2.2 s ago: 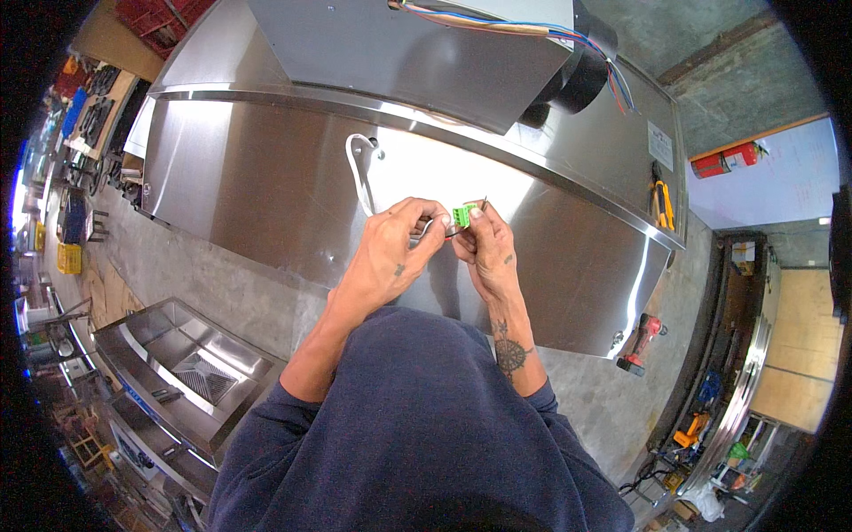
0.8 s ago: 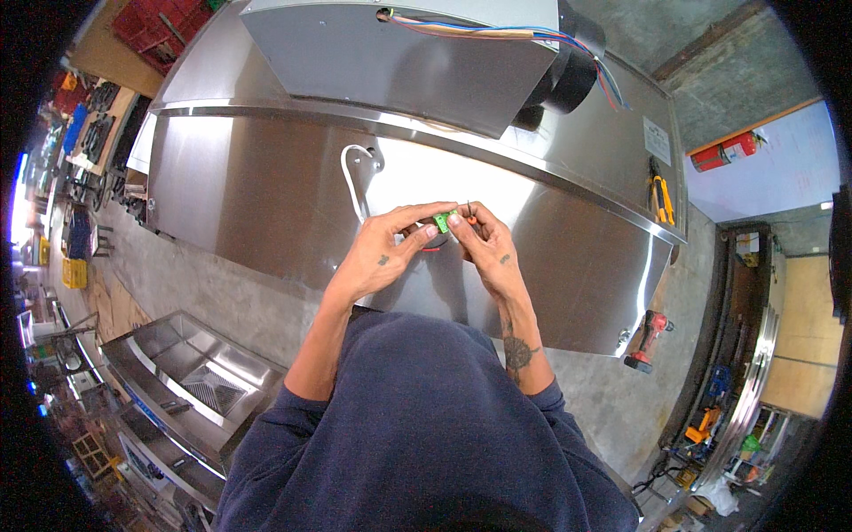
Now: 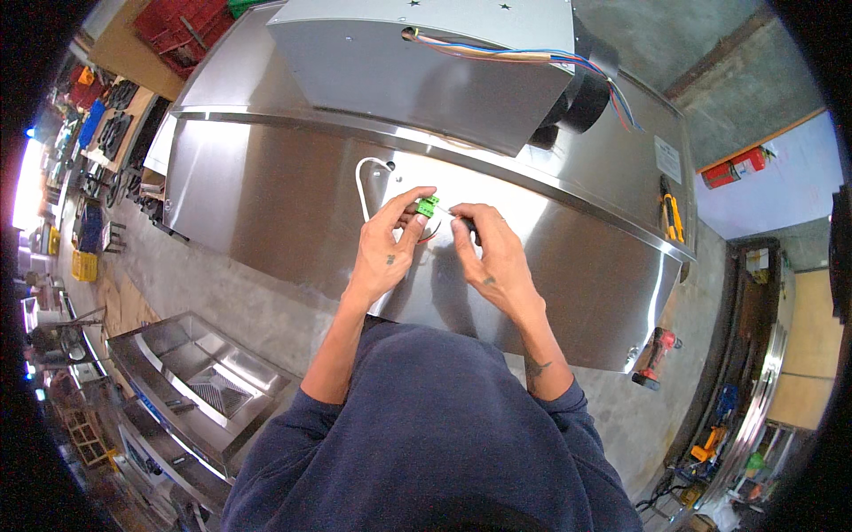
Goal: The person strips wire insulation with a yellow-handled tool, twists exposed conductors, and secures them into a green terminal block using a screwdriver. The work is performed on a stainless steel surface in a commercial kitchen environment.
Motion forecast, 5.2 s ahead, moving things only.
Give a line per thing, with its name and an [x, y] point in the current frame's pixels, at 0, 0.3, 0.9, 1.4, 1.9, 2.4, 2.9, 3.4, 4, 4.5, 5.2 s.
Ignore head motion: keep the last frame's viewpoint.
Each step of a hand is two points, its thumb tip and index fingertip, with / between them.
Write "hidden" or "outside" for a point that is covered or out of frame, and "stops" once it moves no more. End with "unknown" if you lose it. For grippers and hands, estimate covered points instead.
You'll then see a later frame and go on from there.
small screwdriver: [463, 221] [456, 227] [448, 223] [448, 222] [448, 226] [454, 227] [449, 224] [449, 227] [444, 230] [446, 231] [489, 182]
left hand: [421, 219]/[431, 189] [426, 218]/[433, 189] [427, 221]/[442, 195] [424, 221]/[438, 195] [423, 229]/[435, 200] [420, 224]/[436, 198] [420, 224]/[436, 197] [424, 231]/[440, 204] [424, 234]/[437, 207] [424, 234]/[437, 207] [423, 225]/[429, 192]
right hand: [457, 227]/[459, 214] [450, 233]/[453, 219] [456, 243]/[453, 226] [457, 230]/[465, 222] [455, 232]/[468, 226] [446, 230]/[463, 225] [451, 233]/[465, 226] [454, 235]/[465, 227] [452, 246]/[453, 232] [447, 238]/[462, 235] [485, 190]/[477, 197]

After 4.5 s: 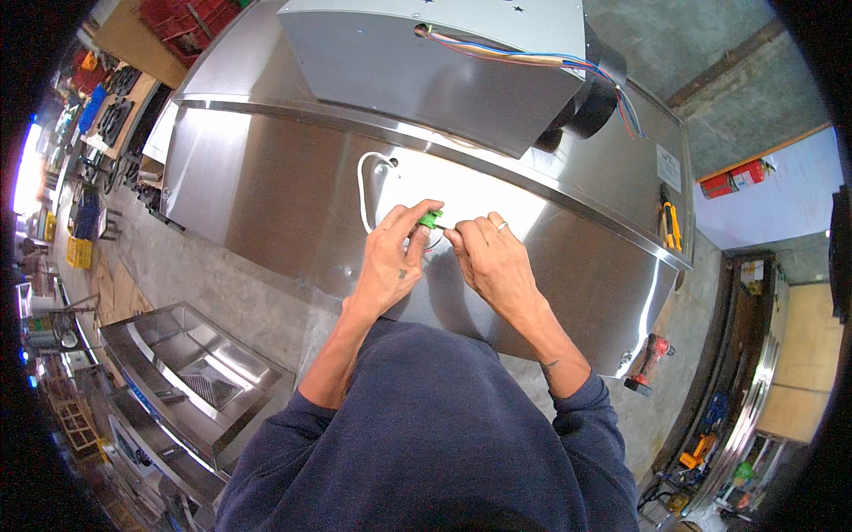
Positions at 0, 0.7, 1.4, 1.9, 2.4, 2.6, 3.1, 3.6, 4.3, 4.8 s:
green terminal block: [430, 218] [428, 208] [429, 203] [397, 176] [399, 180] [402, 183] [407, 184] [414, 184] stops
small screwdriver: [447, 230] [493, 182] [477, 189] [449, 206] [435, 222] [436, 222] hidden hidden hidden hidden
white sheathed cable: [363, 207] [368, 201] [370, 197] [363, 165] [363, 167] [364, 169] stops
left hand: [425, 232]/[439, 205] [425, 223]/[432, 190] [438, 222]/[432, 187] [398, 187]/[393, 169] [393, 189]/[389, 173] [396, 193]/[393, 175] [402, 195]/[398, 176] [409, 199]/[404, 175] stops
right hand: [449, 237]/[463, 234] [488, 190]/[479, 197] [454, 192]/[453, 200] [429, 207]/[430, 197] [416, 219]/[419, 206] [422, 218]/[423, 207] [429, 219]/[433, 215] [434, 219]/[436, 214] [426, 220]/[433, 211] [422, 221]/[430, 210]

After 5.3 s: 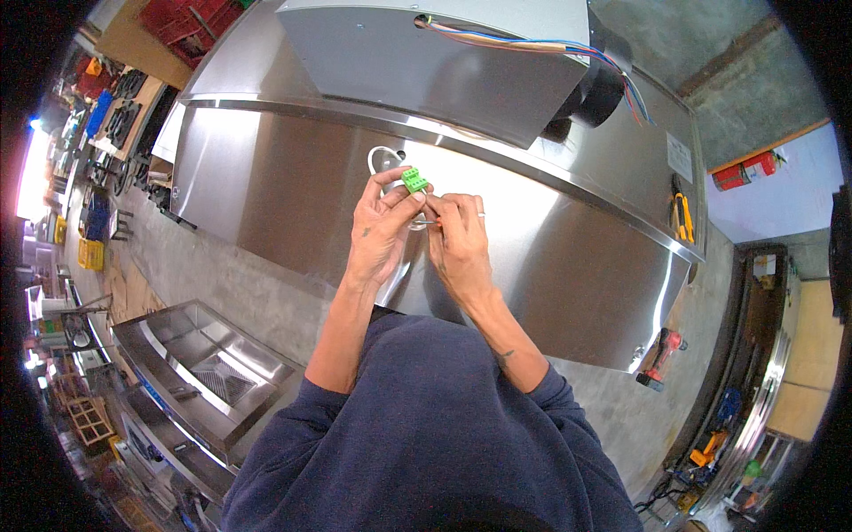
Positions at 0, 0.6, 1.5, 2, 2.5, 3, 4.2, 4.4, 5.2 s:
green terminal block: [414, 180] [420, 191] [429, 195] [433, 198] [434, 196] [435, 198] [435, 194] [435, 198] [442, 192]
small screwdriver: [437, 219] [462, 209] [452, 207] [452, 212] [457, 214] [455, 214] [456, 213] [455, 214] [487, 192]
white sheathed cable: [371, 166] [370, 175] [372, 188] [373, 193] [372, 193] [372, 195] [372, 193] [372, 195] [376, 185]
left hand: [418, 196]/[406, 169] [422, 209]/[416, 176] [433, 216]/[429, 178] [434, 216]/[434, 181] [432, 214]/[432, 179] [432, 215]/[434, 180] [432, 211]/[433, 178] [432, 215]/[433, 181] [443, 213]/[443, 173]
right hand: [433, 219]/[429, 202] [461, 222]/[462, 204] [462, 233]/[458, 205] [458, 235]/[464, 220] [459, 229]/[469, 219] [466, 224]/[472, 211] [459, 222]/[470, 220] [455, 222]/[470, 222] [478, 203]/[471, 184]

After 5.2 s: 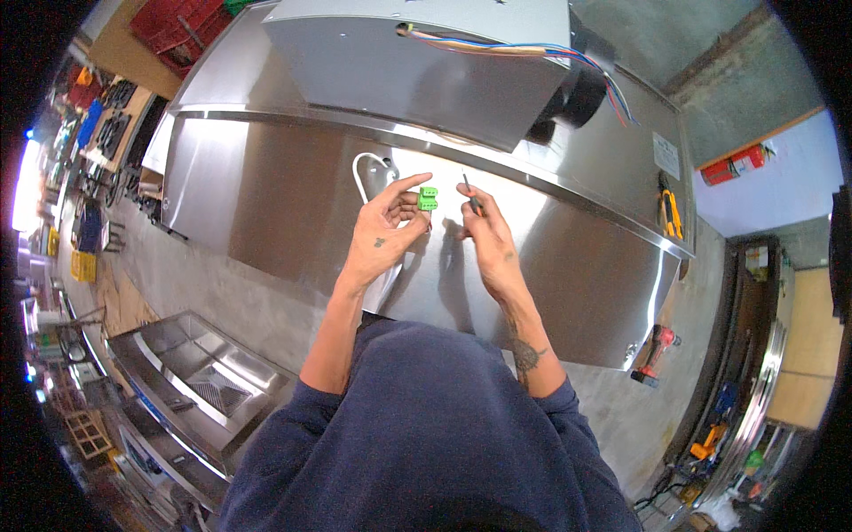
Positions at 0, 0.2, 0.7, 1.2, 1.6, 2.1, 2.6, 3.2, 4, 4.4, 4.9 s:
green terminal block: [427, 198] [428, 206] [433, 214] [453, 193] [459, 192] [449, 189] [446, 191] [443, 195] [441, 205] stops
small screwdriver: [473, 197] [454, 199] [457, 201] [477, 188] [482, 191] [475, 186] [470, 186] [468, 187] [462, 185] [467, 220] [463, 224]
left hand: [429, 219]/[428, 180] [433, 228]/[419, 176] [438, 236]/[424, 186] [449, 228]/[438, 215] [435, 224]/[430, 214] [430, 213]/[427, 204] [430, 217]/[429, 206] [432, 216]/[429, 203] [440, 226]/[434, 193] stops
right hand: [463, 208]/[457, 190] [437, 199]/[431, 202] [442, 202]/[435, 209] [464, 181]/[452, 196] [471, 182]/[455, 197] [460, 183]/[447, 197] [459, 184]/[444, 197] [451, 188]/[443, 198] [460, 197]/[455, 208] [463, 228]/[470, 217] [460, 234]/[467, 220]

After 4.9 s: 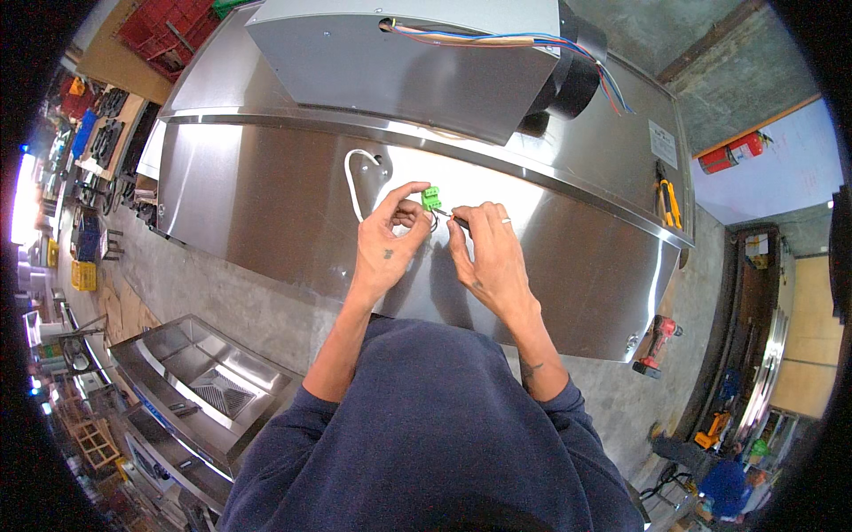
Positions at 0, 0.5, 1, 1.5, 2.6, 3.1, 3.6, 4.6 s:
right hand: [453, 229]/[459, 216] [452, 228]/[456, 217] [449, 222]/[462, 218] [457, 222]/[466, 215] [452, 227]/[472, 232] [452, 231]/[465, 231] [448, 228]/[463, 228] [443, 200]/[435, 210]

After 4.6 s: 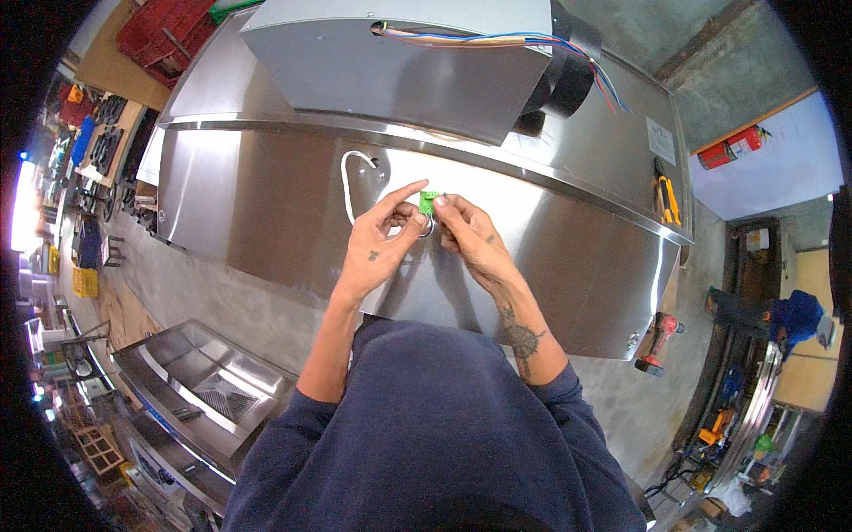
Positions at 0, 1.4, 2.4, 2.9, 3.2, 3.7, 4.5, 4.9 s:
green terminal block: [429, 202] [431, 226] stops
small screwdriver: hidden [561, 226] [579, 147] [606, 89] stops
multicolored wire bundle: [513, 40] [513, 40] [494, 53] [450, 95] [427, 114] [393, 125] [385, 153] [388, 192]
yellow-handled pliers: [664, 192] [664, 192] [664, 192] [664, 192] [664, 192] [674, 200] [493, 186] [507, 179]
left hand: [423, 221]/[422, 186] [423, 253]/[430, 218] [610, 82]/[614, 74] [515, 95]/[512, 92] [496, 117]/[489, 102] [442, 159]/[441, 159] [431, 188]/[426, 177] [438, 299]/[455, 215]
right hand: [441, 201]/[433, 212] [558, 231]/[556, 224] [603, 153]/[606, 139] [565, 91]/[556, 81] [519, 111]/[513, 110] [648, 168]/[668, 174] [470, 205]/[461, 200] [470, 208]/[485, 209]

